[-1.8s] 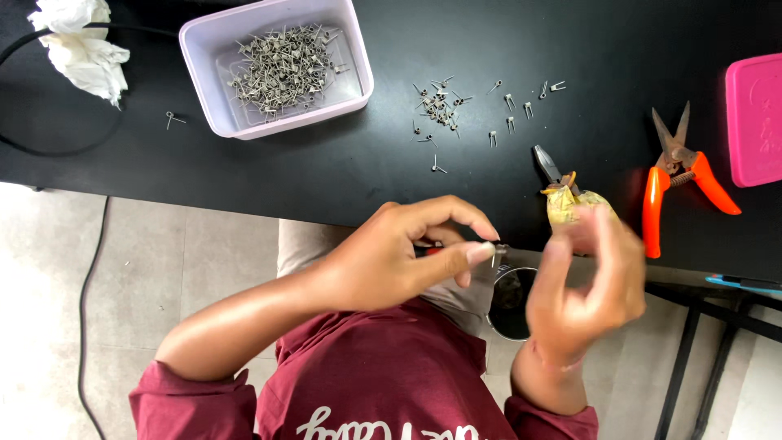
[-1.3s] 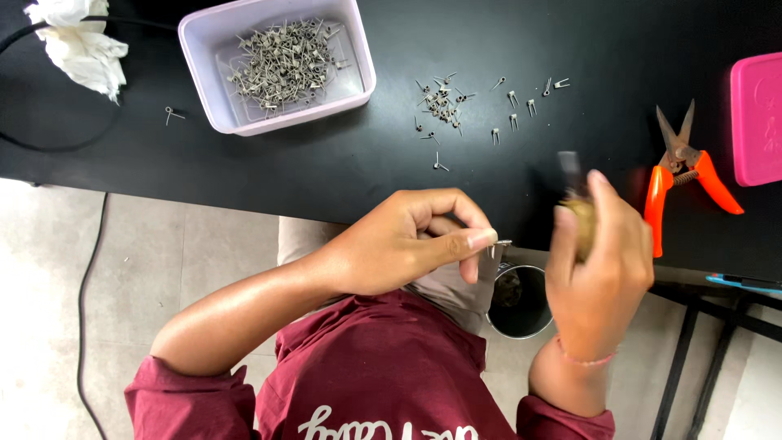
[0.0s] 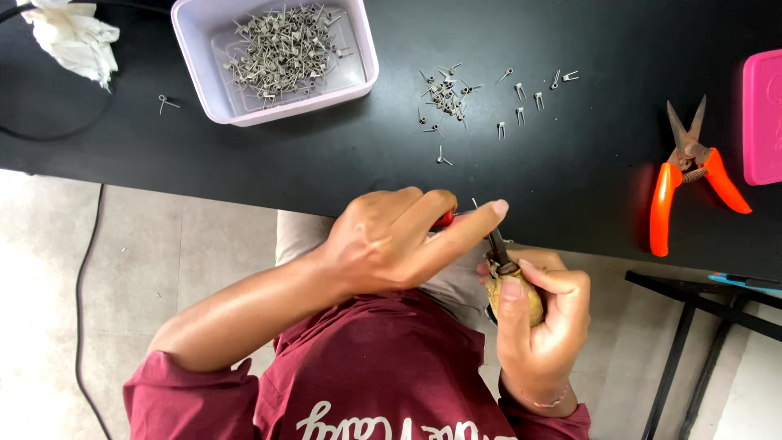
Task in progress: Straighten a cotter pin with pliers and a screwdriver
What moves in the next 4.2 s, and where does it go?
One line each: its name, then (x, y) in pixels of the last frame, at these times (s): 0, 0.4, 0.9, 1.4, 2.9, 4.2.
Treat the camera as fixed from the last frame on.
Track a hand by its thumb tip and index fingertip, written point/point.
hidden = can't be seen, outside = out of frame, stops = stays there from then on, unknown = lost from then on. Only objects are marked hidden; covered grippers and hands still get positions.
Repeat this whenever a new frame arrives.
pliers with yellow wrapped handles: (508, 276) (516, 284) (513, 286) (511, 283) (514, 284) (515, 292)
red and black screwdriver: (445, 219) (420, 242) hidden hidden hidden (446, 246)
small coiled metal pin: hidden (485, 238) (489, 232) (493, 228) (498, 222) (490, 248)
left hand: (447, 214)/(496, 209) (476, 237)/(476, 249) (472, 238)/(490, 231) (475, 234)/(489, 231) (487, 224)/(494, 200) (476, 258)/(486, 226)
right hand: (512, 284)/(527, 278) (534, 294)/(538, 282) (522, 297)/(534, 285) (517, 292)/(528, 283) (511, 298)/(538, 297) (513, 306)/(541, 300)

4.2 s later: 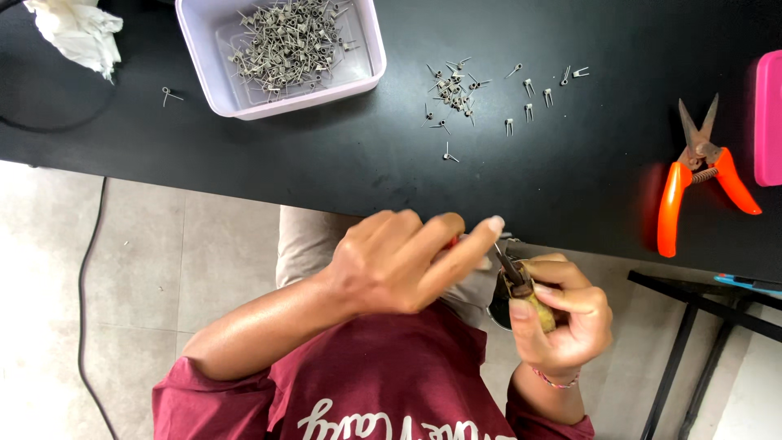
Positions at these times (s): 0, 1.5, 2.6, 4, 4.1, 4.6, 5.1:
pliers with yellow wrapped handles: (522, 290) (521, 293) (518, 292) (539, 319) (538, 321) (517, 333) (523, 325)
small coiled metal pin: (497, 244) (503, 246) (499, 241) (506, 303) (501, 310) (478, 321) (465, 321)
left hand: (484, 255)/(495, 222) (485, 253)/(502, 228) (480, 244)/(499, 206) (490, 302)/(498, 293) (491, 309)/(492, 302) (463, 302)/(471, 313) (463, 309)/(467, 314)
right hand: (519, 304)/(547, 298) (520, 303)/(548, 300) (515, 303)/(543, 297) (556, 331)/(563, 313) (545, 334)/(560, 315) (518, 358)/(536, 343) (512, 350)/(530, 330)

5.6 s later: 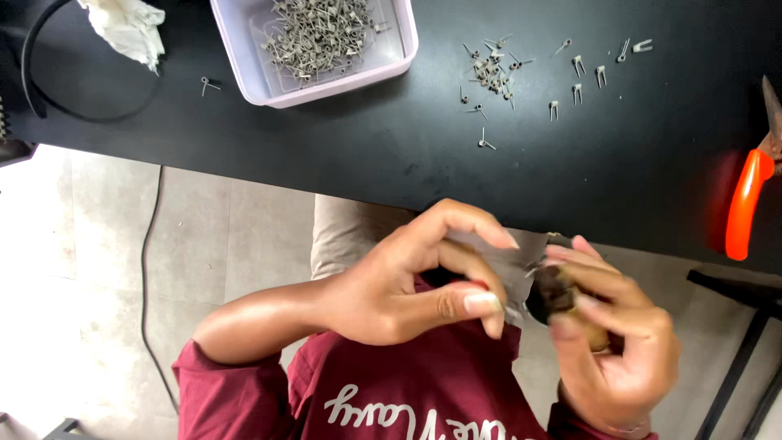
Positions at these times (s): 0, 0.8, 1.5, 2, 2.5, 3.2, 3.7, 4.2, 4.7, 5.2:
pliers with yellow wrapped handles: (565, 306) (546, 331) (542, 322) (551, 318) (550, 318) (558, 409) (556, 417) (550, 410) (563, 381) (565, 376)
red and black screwdriver: (478, 286) (462, 274) (471, 263) (476, 265) (470, 270) (451, 323) (462, 301) (453, 315) (459, 307) (467, 302)
small coiled metal pin: hidden hidden hidden hidden hidden hidden (502, 367) (500, 362) (504, 360) (509, 345)
left hand: (489, 300)/(506, 250) (522, 284)/(518, 291) (532, 266)/(525, 273) (533, 268)/(525, 275) (527, 275)/(522, 280) (471, 386)/(486, 351) (461, 374)/(476, 327) (489, 366)/(515, 340) (489, 347)/(512, 350) (498, 343)/(525, 340)
right hand: (564, 318)/(593, 309) (553, 348)/(583, 337) (550, 343)/(580, 332) (557, 338)/(591, 333) (561, 336)/(586, 321) (521, 423)/(569, 405) (515, 377)/(573, 419) (515, 365)/(563, 407) (532, 361)/(570, 361) (528, 355)/(560, 353)

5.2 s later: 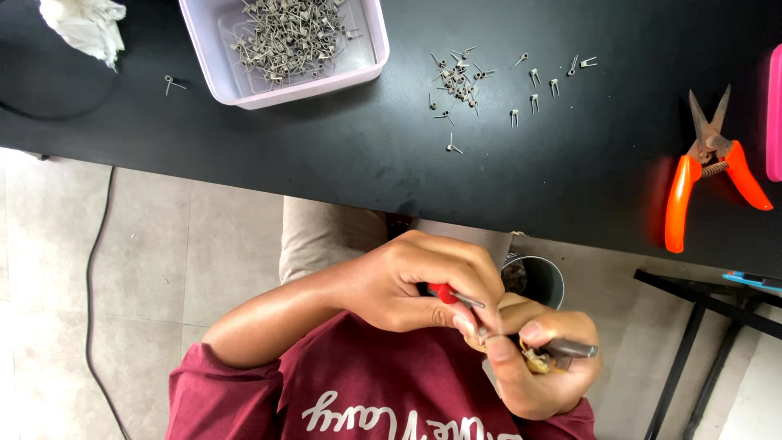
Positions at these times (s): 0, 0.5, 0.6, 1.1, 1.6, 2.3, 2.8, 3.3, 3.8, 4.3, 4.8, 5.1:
pliers with yellow wrapped handles: (535, 356) (539, 339) (568, 336) (580, 188) stops
red and black screwdriver: (442, 292) (439, 291) (430, 289) (428, 251) (450, 236) (498, 208) (495, 211) (490, 214) (490, 213) (462, 182) (478, 152) (442, 183)
orange-handled snips: (710, 155) (710, 155) (710, 155) (710, 155) (715, 151) (559, 252) (551, 255) (545, 257) (543, 257) (729, 244) (716, 154) (716, 153)
small coiled metal pin: (483, 332) (481, 327) (477, 322) (486, 266) (517, 244) (581, 208) (573, 216) (570, 214) (568, 214) hidden hidden hidden
left hand: (473, 330)/(498, 326) (466, 317)/(484, 314) (470, 322)/(486, 312) (483, 264)/(486, 256) (507, 244)/(512, 231) (557, 200)/(560, 215) (555, 202)/(550, 224) (550, 207)/(544, 225) (549, 205)/(541, 229) (522, 185)/(526, 178) (473, 144)/(473, 158) (481, 168)/(491, 137)
right hand: (499, 343)/(529, 338) (496, 327)/(524, 320) (524, 326)/(546, 310) (597, 174)/(621, 148) (676, 160)/(753, 130) (548, 293)/(593, 250) (540, 294)/(575, 256) (535, 292)/(569, 255) (538, 293)/(568, 253) (717, 255)/outside (738, 185)/(763, 142) (573, 204)/(559, 188)

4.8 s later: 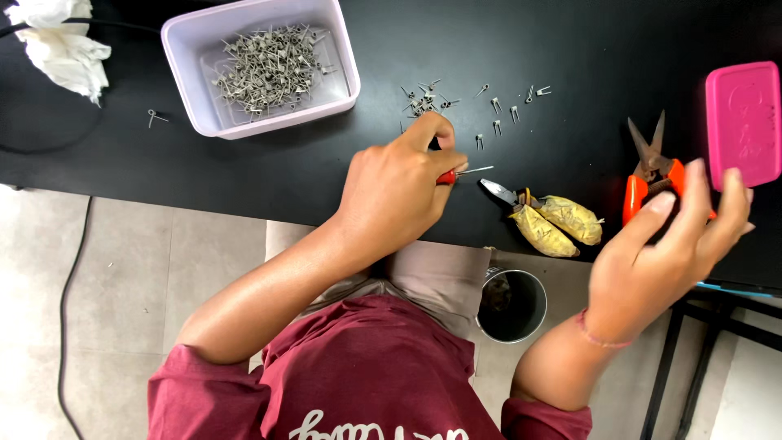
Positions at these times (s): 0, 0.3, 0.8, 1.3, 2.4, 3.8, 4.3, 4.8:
red and black screwdriver: (447, 177) (413, 208) (396, 258) (396, 260) (387, 267) (419, 304) (427, 302) (430, 294)
small coiled metal pin: (422, 170) (422, 170) (422, 170) (422, 170) (422, 170) (477, 301) (476, 306) (486, 298)
left hand: (442, 170)/(443, 183) (447, 193)/(454, 166) (431, 244)/(435, 227) (429, 247)/(436, 227) (417, 247)/(429, 243) (455, 316)/(456, 290) (449, 283)/(465, 294) (453, 303)/(457, 274)
right hand: (676, 202)/(692, 164) (533, 223)/(520, 209) (473, 197)/(454, 187) (487, 201)/(473, 185) (421, 177)/(431, 164) (486, 304)/(490, 297) (496, 307)/(480, 295) (492, 300)/(488, 294)

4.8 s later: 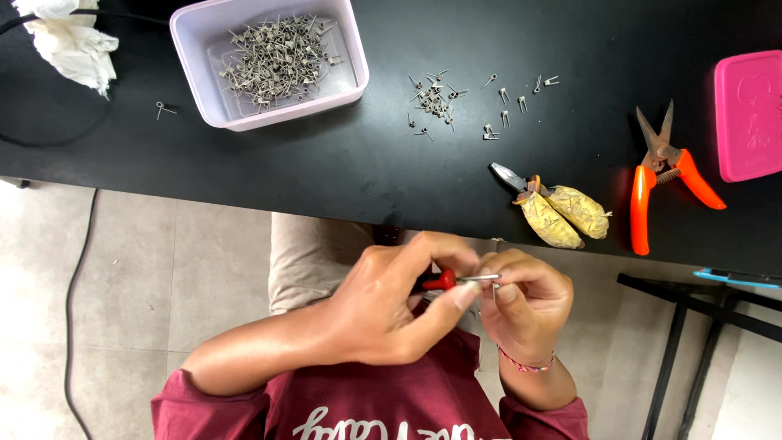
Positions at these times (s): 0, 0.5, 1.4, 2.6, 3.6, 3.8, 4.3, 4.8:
pliers with yellow wrapped handles: (544, 199) (544, 199) (544, 199) (494, 269) (489, 281) (488, 278) (484, 274) (483, 284)
red and black screwdriver: (441, 280) (450, 280) hidden (419, 237) (411, 248) (410, 253) hidden hidden
small coiled metal pin: (495, 286) (511, 288) (489, 246) (482, 227) (476, 240) (478, 238) (475, 238) (482, 252)
left hand: (465, 288)/(468, 260) (469, 286)/(478, 273) (478, 234)/(477, 257) (467, 225)/(475, 230) (459, 238)/(471, 239) (457, 242)/(473, 238) (451, 242)/(467, 240) (459, 249)/(466, 258)
right hand: (501, 287)/(497, 282) (519, 289)/(512, 281) (526, 214)/(564, 176) (505, 289)/(520, 284) (513, 296)/(525, 284) (499, 294)/(519, 285) (488, 290)/(508, 293) (514, 300)/(518, 286)

